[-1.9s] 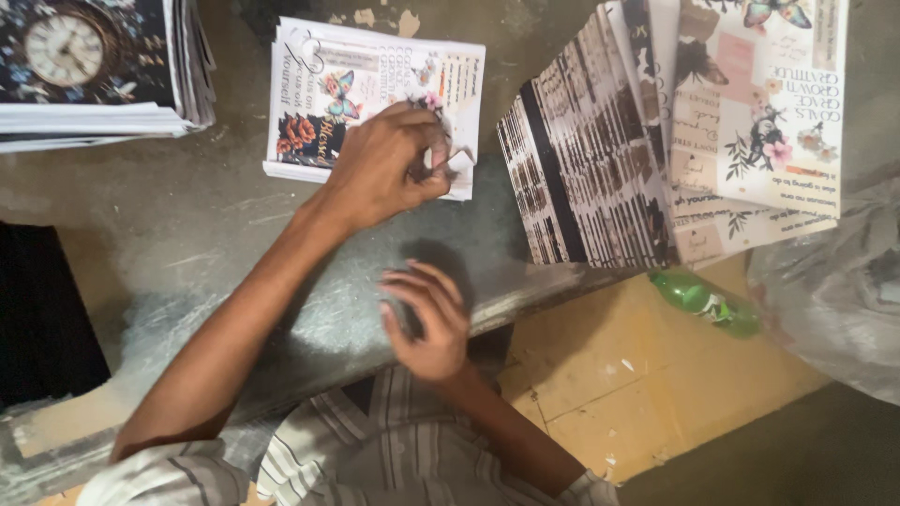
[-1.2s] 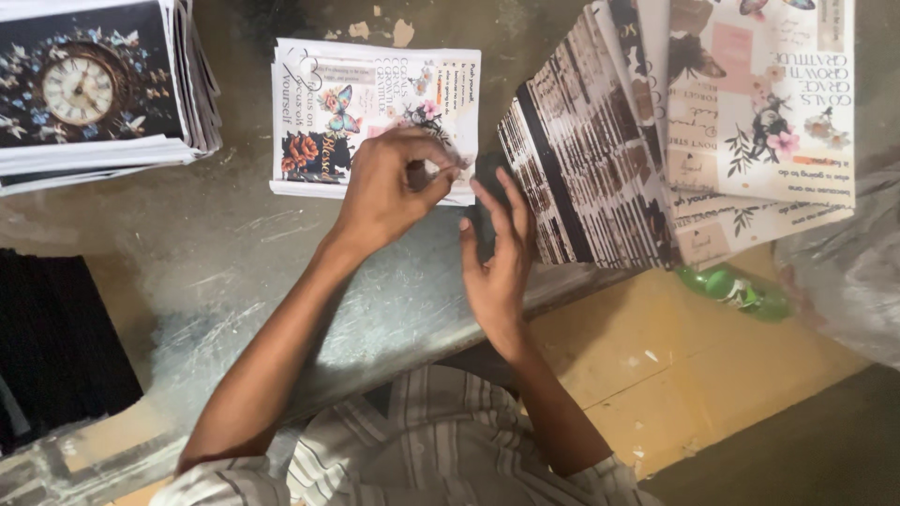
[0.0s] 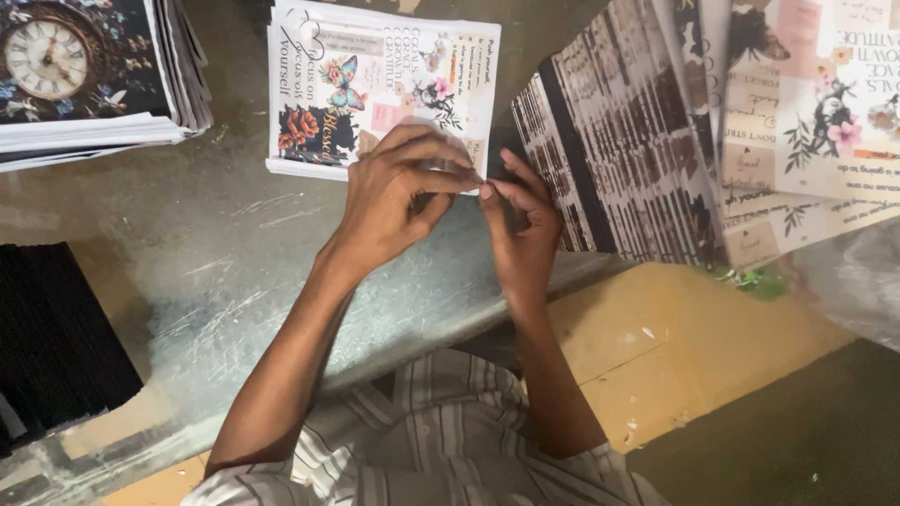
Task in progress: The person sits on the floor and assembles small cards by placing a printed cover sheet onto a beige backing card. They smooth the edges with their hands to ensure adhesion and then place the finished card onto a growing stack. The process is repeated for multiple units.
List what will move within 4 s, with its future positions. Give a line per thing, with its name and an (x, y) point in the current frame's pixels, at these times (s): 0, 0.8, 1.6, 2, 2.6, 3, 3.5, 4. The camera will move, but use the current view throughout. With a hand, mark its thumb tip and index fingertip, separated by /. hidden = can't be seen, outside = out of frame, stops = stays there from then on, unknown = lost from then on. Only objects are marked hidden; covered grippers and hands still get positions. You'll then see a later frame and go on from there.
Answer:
left hand: (446, 192)/(477, 183) (459, 195)/(468, 181) (461, 195)/(470, 184) (464, 194)/(470, 183) (472, 196)/(462, 181) (478, 194)/(458, 178) (469, 195)/(460, 180) (461, 199)/(457, 180)

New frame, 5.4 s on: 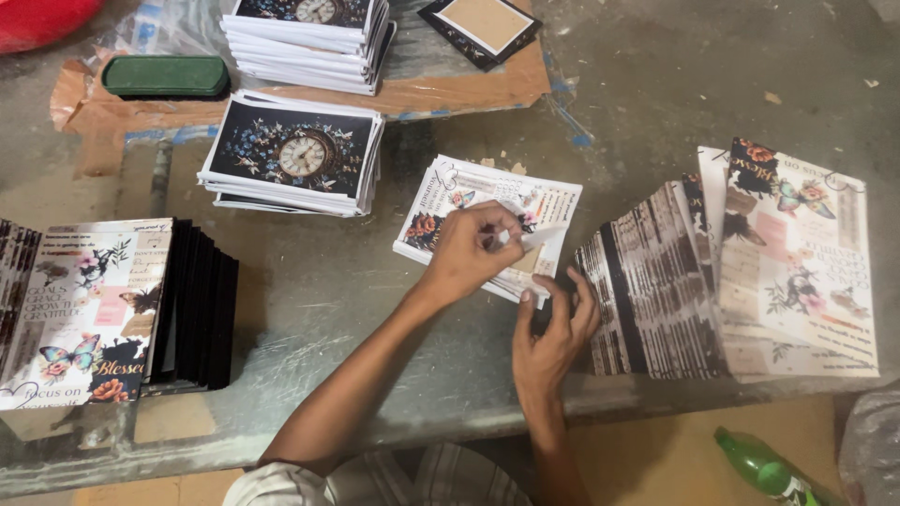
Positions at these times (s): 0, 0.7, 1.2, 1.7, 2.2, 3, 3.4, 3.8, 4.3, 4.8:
butterfly-print cover sheet on beige card: (488, 225) (366, 365) (327, 463) (343, 355) (349, 335) (362, 332) (367, 325) (362, 333) (341, 382) (327, 414)
left hand: (517, 243)/(515, 236) (252, 281)/(274, 284) (303, 465)/(350, 405) (316, 352)/(323, 315) (324, 334)/(339, 297) (349, 337)/(362, 310) (367, 346)/(332, 291) (351, 337)/(305, 295) (327, 357)/(322, 381) (251, 378)/(264, 287)
right hand: (527, 295)/(539, 280) (425, 411)/(411, 367) (374, 456)/(375, 421) (373, 333)/(374, 303) (385, 314)/(378, 299) (374, 359)/(384, 293) (379, 348)/(416, 275) (367, 367)/(425, 286) (367, 399)/(453, 334) (389, 419)/(397, 380)

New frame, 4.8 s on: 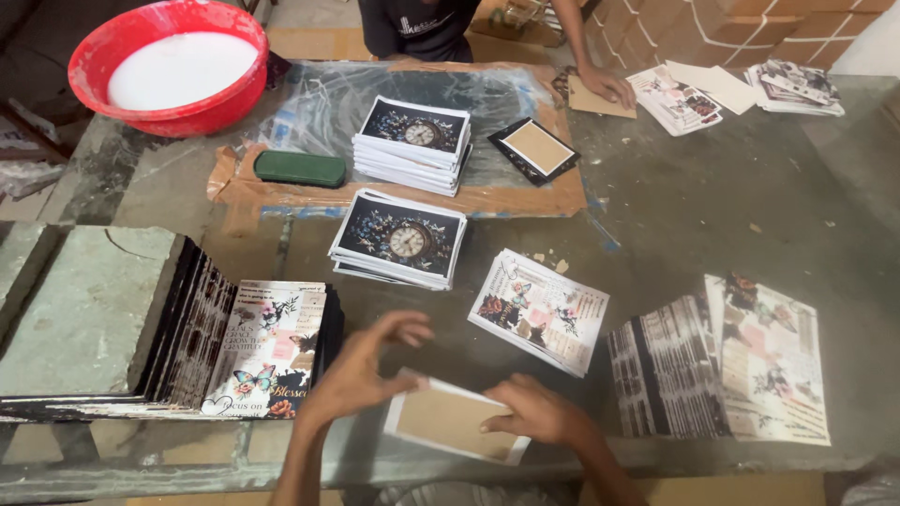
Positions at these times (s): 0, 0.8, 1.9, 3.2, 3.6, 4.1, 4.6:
butterfly-print cover sheet on beige card: (457, 419) (447, 374) (458, 377) (460, 387) (446, 381) stops
left hand: (418, 385)/(424, 320) (423, 368)/(438, 333) (464, 392)/(444, 339) (430, 380)/(441, 379) (409, 341)/(428, 345) (408, 326)/(424, 340) (415, 333)/(422, 336)
right hand: (486, 430)/(486, 399) (471, 360)/(465, 341) (465, 392)/(497, 337) (495, 379)/(501, 345) (492, 342)/(479, 341) (485, 336)/(474, 339) (475, 335)/(466, 335)

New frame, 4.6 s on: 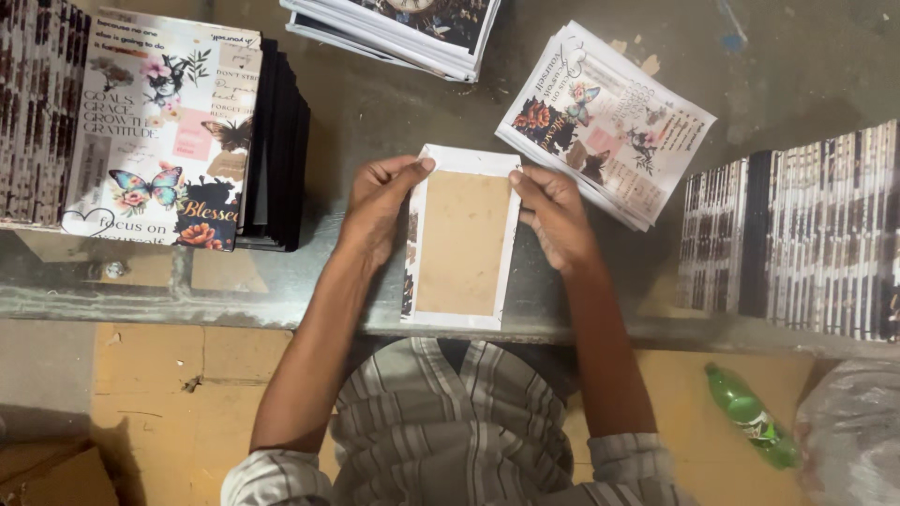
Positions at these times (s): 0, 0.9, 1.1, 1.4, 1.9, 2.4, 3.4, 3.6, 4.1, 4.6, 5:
butterfly-print cover sheet on beige card: (461, 239) (450, 255) (451, 258) (446, 257) (431, 231) (437, 249) (483, 257) (477, 259) (474, 261) (452, 272) (446, 272)
left hand: (430, 164)/(439, 170) (434, 222)/(444, 194) (419, 154)/(439, 152) (480, 137)/(494, 114) (530, 130)/(544, 103) (499, 157)/(456, 158) (426, 203)/(450, 216) (420, 207)/(439, 216) (435, 215)/(438, 208) (445, 246)/(459, 191) (442, 240)/(453, 223)
right hand: (514, 178)/(499, 177) (463, 240)/(461, 190) (466, 240)/(462, 201) (465, 241)/(477, 205) (454, 221)/(523, 153) (438, 293)/(516, 192) (552, 218)/(532, 223) (566, 206)/(550, 237) (536, 210)/(528, 210) (492, 228)/(493, 211) (469, 263)/(468, 210)

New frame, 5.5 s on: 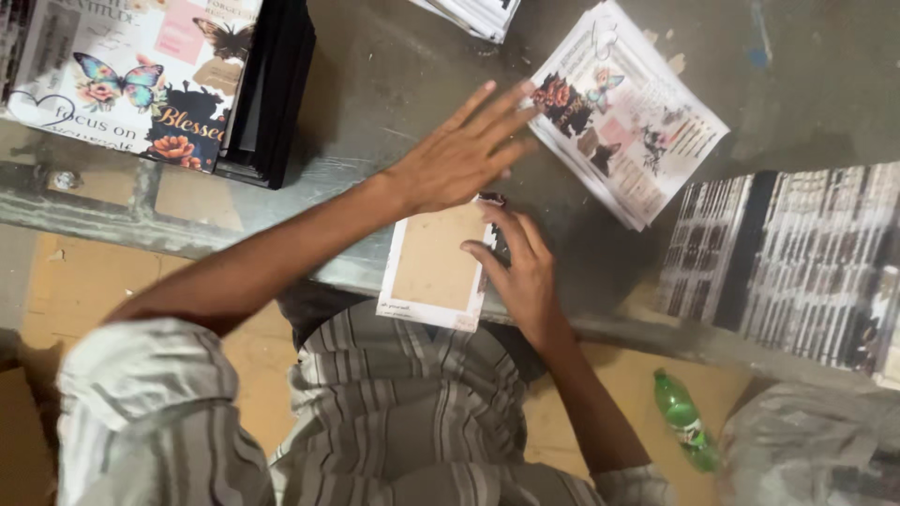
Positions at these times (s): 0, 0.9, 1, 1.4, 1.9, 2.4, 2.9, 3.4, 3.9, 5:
butterfly-print cover sheet on beige card: (440, 257) (434, 235) (419, 154) (197, 38) (140, 36) stops
butterfly-print cover sheet on beige card: (626, 114) (626, 114) (626, 114) (626, 114) (626, 114) (626, 114) (626, 114) (626, 114) (626, 114) (458, 280)
left hand: (512, 181)/(541, 138) (472, 176)/(443, 179) (358, 119)/(360, 93) (193, 101)/(126, 31) (418, 167)/(389, 75) (430, 255)/(497, 159) (432, 271)/(506, 192) (596, 276)/(594, 251) (673, 190)/(683, 184) (427, 235)/(464, 160)
right hand: (464, 248)/(493, 200) (466, 277)/(565, 205) (497, 254)/(600, 203) (531, 245)/(613, 203) (538, 251)/(594, 208) (527, 273)/(524, 241) (514, 284)/(524, 250) (593, 282)/(617, 259) (606, 272)/(616, 263) (512, 270)/(513, 255)

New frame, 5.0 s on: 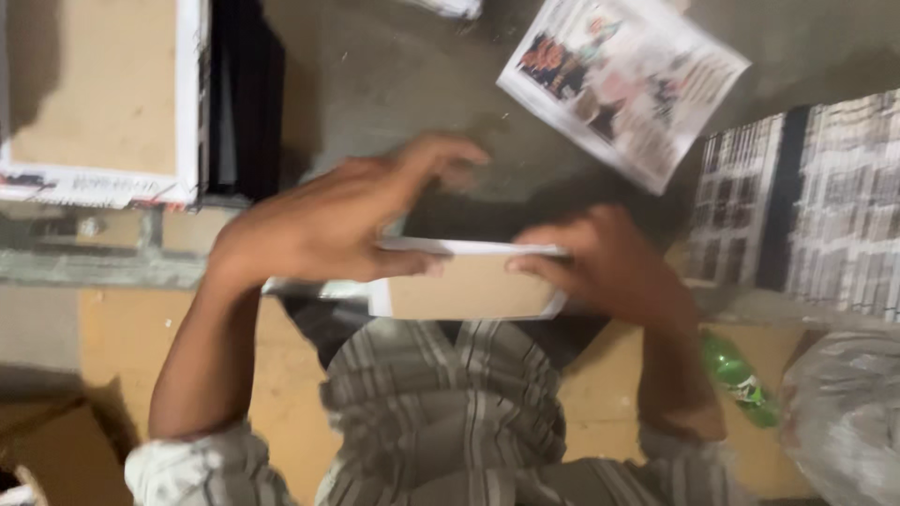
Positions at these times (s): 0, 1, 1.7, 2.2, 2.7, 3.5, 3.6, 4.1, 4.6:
butterfly-print cover sheet on beige card: (467, 280) (464, 207) (469, 210) (448, 222) (483, 221) (456, 218) (470, 219) (477, 208) (473, 212)
left hand: (421, 251)/(452, 166) (431, 186)/(448, 152) (437, 140)/(408, 116) (369, 207)/(406, 141) (433, 212)/(478, 166) (331, 242)/(323, 202) (317, 259)/(306, 229) (430, 177)/(406, 156) (430, 208)/(431, 216)
right hand: (518, 269)/(519, 252) (473, 192)/(471, 142) (458, 250)/(535, 157) (526, 279)/(522, 264) (541, 205)/(536, 170) (455, 262)/(487, 195) (462, 263)/(506, 198) (442, 272)/(518, 188) (499, 241)/(618, 181)

